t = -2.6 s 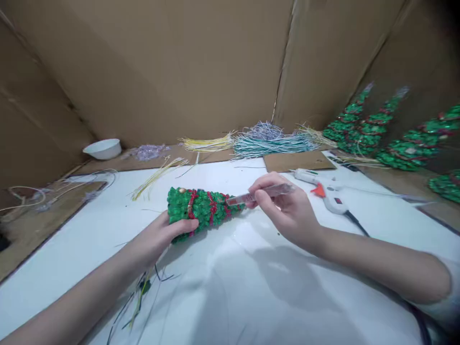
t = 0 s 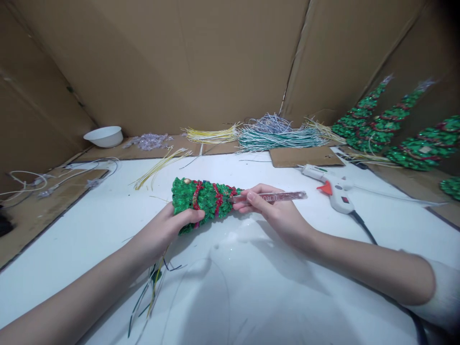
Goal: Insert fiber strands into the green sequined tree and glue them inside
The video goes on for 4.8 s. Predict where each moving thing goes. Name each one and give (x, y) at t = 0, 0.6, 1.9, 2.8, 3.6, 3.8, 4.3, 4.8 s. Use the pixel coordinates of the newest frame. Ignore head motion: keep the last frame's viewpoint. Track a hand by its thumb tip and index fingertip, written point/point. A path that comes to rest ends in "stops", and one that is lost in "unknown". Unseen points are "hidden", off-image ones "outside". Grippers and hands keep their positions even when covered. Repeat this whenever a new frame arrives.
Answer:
green sequined tree with red garland: (207, 199) (209, 200) (212, 201) (214, 199) (213, 199) (220, 203) (215, 198) (213, 195)
craft knife in clear and red wrapper: (267, 197) (273, 208) (278, 214) (275, 202) (274, 224) (290, 208) (321, 180) (309, 173)
left hand: (204, 209)/(202, 210) (209, 212)/(208, 211) (211, 216)/(215, 210) (212, 212)/(212, 210) (211, 209)/(208, 212) (214, 211)/(211, 219) (212, 206)/(208, 213) unknown
right hand: (246, 193)/(244, 199) (242, 201)/(243, 206) (245, 208)/(245, 212) (251, 193)/(248, 200) (246, 215)/(239, 212) (255, 204)/(252, 207) (284, 173)/(282, 182) (277, 167)/(275, 176)

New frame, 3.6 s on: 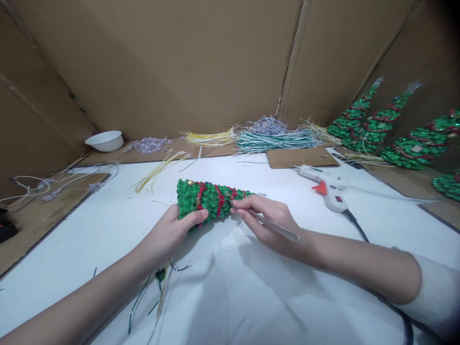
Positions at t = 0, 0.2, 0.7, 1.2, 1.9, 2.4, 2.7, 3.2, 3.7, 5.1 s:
craft knife in clear and red wrapper: (269, 223) (283, 208) (307, 181) (296, 175) (303, 245) (305, 243) (302, 226) (298, 235) (298, 231) (271, 200)
right hand: (242, 216)/(235, 213) (250, 205)/(247, 208) (275, 175)/(273, 183) (269, 170)/(267, 178) (246, 228)/(252, 229) (252, 215)/(251, 218) (258, 200)/(261, 206) (241, 225)/(241, 231) (249, 213)/(250, 219) (240, 191)/(245, 197)

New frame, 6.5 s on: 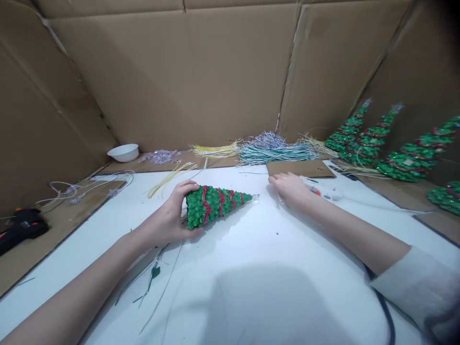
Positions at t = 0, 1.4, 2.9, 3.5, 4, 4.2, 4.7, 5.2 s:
green sequined tree with red garland: (215, 204) (226, 205) (217, 189) (214, 198) (214, 201) (214, 201) (216, 195) (201, 196)
left hand: (201, 228)/(199, 188) (181, 194)/(233, 220) (171, 186)/(191, 183) (169, 184)/(192, 186) (172, 186)/(195, 188) (173, 188)/(194, 188) (188, 196)/(195, 190) (186, 217)/(185, 208)
right hand: (278, 187)/(273, 188) (262, 164)/(260, 175) (267, 160)/(270, 173) (264, 170)/(272, 187) (263, 171)/(271, 190) (262, 169)/(270, 188) (258, 174)/(267, 181) (251, 192)/(250, 194)

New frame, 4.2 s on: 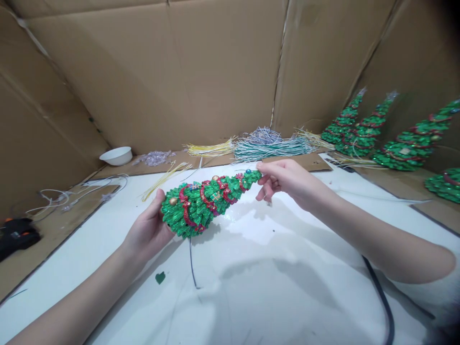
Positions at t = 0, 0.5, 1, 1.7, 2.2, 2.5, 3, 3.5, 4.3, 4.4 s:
green sequined tree with red garland: (206, 201) (206, 195) (193, 198) (201, 214) (193, 212) (192, 207) (197, 206) (197, 208) (192, 194) (192, 195)
yellow fiber strands: hidden hidden hidden hidden (166, 177) (161, 172) (206, 77) (349, 65) (268, 121) (273, 140)
left hand: (164, 190)/(185, 189) (178, 198)/(187, 191) (178, 220)/(177, 211) (184, 240)/(194, 237) (184, 235)/(191, 234) (181, 226)/(190, 218) (186, 223)/(188, 212) (185, 202)/(191, 209) (173, 214)/(184, 201) (173, 215)/(185, 202)
right hand: (254, 166)/(263, 185) (250, 171)/(259, 178) (245, 190)/(243, 192) (214, 168)/(217, 172) (186, 170)/(186, 166) (178, 151)/(179, 150) (245, 110)/(242, 105) (280, 132)/(283, 140) (274, 147)/(269, 149) (275, 142)/(272, 152)

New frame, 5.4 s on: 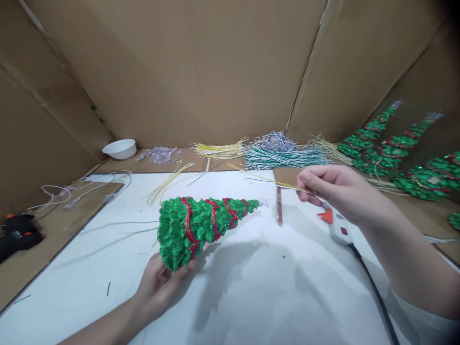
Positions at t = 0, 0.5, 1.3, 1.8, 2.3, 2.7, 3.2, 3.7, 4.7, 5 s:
green sequined tree with red garland: (201, 224) (207, 224) (215, 228) (216, 228) (216, 227) (215, 228) (215, 228) (215, 226) (215, 227) (219, 227)
yellow fiber strands: (264, 180) (262, 175) (247, 210) (246, 223) (248, 221) (248, 223) (241, 224) (240, 226) (242, 227) (243, 228)
left hand: (197, 262)/(193, 267) (199, 255)/(200, 253) (203, 249)/(209, 238) (201, 252)/(210, 234) (202, 252)/(208, 235) (203, 251)/(208, 240) (203, 250)/(209, 239) (203, 251)/(210, 232) (205, 250)/(212, 233) (208, 253)/(213, 234)
right hand: (297, 175)/(302, 196) (282, 187)/(282, 204) (265, 215)/(259, 226) (270, 218)/(255, 222) (262, 218)/(263, 226) (261, 223)/(265, 230) (256, 230)/(244, 228) (242, 223)/(243, 226) (243, 226)/(243, 230) (246, 226)/(246, 231)

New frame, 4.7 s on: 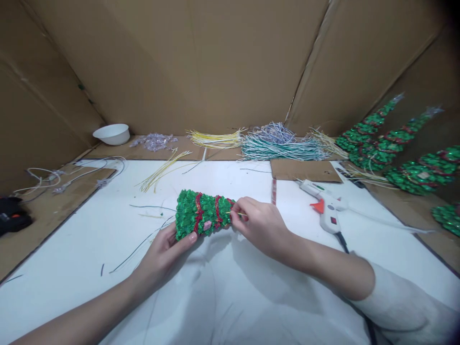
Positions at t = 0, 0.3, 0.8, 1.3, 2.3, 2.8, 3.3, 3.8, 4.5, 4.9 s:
yellow fiber strands: (236, 214) (237, 215) (235, 213) (249, 204) (231, 210) (233, 214) (232, 216) hidden hidden (237, 214)
left hand: (198, 234)/(206, 219) (200, 237)/(207, 220) (201, 235)/(209, 221) (188, 225)/(197, 214) (183, 226)/(193, 216) (188, 229)/(198, 217) (194, 231)/(203, 217) (203, 236)/(204, 229) (203, 224)/(203, 233) (202, 217)/(204, 223)
right hand: (237, 212)/(237, 217) (239, 213)/(239, 218) (236, 211)/(235, 218) (248, 203)/(248, 211) (236, 213)/(237, 218) (236, 212)/(236, 219) (234, 214)/(235, 221) (233, 218)/(231, 223) (233, 217)/(226, 219) (238, 205)/(234, 212)

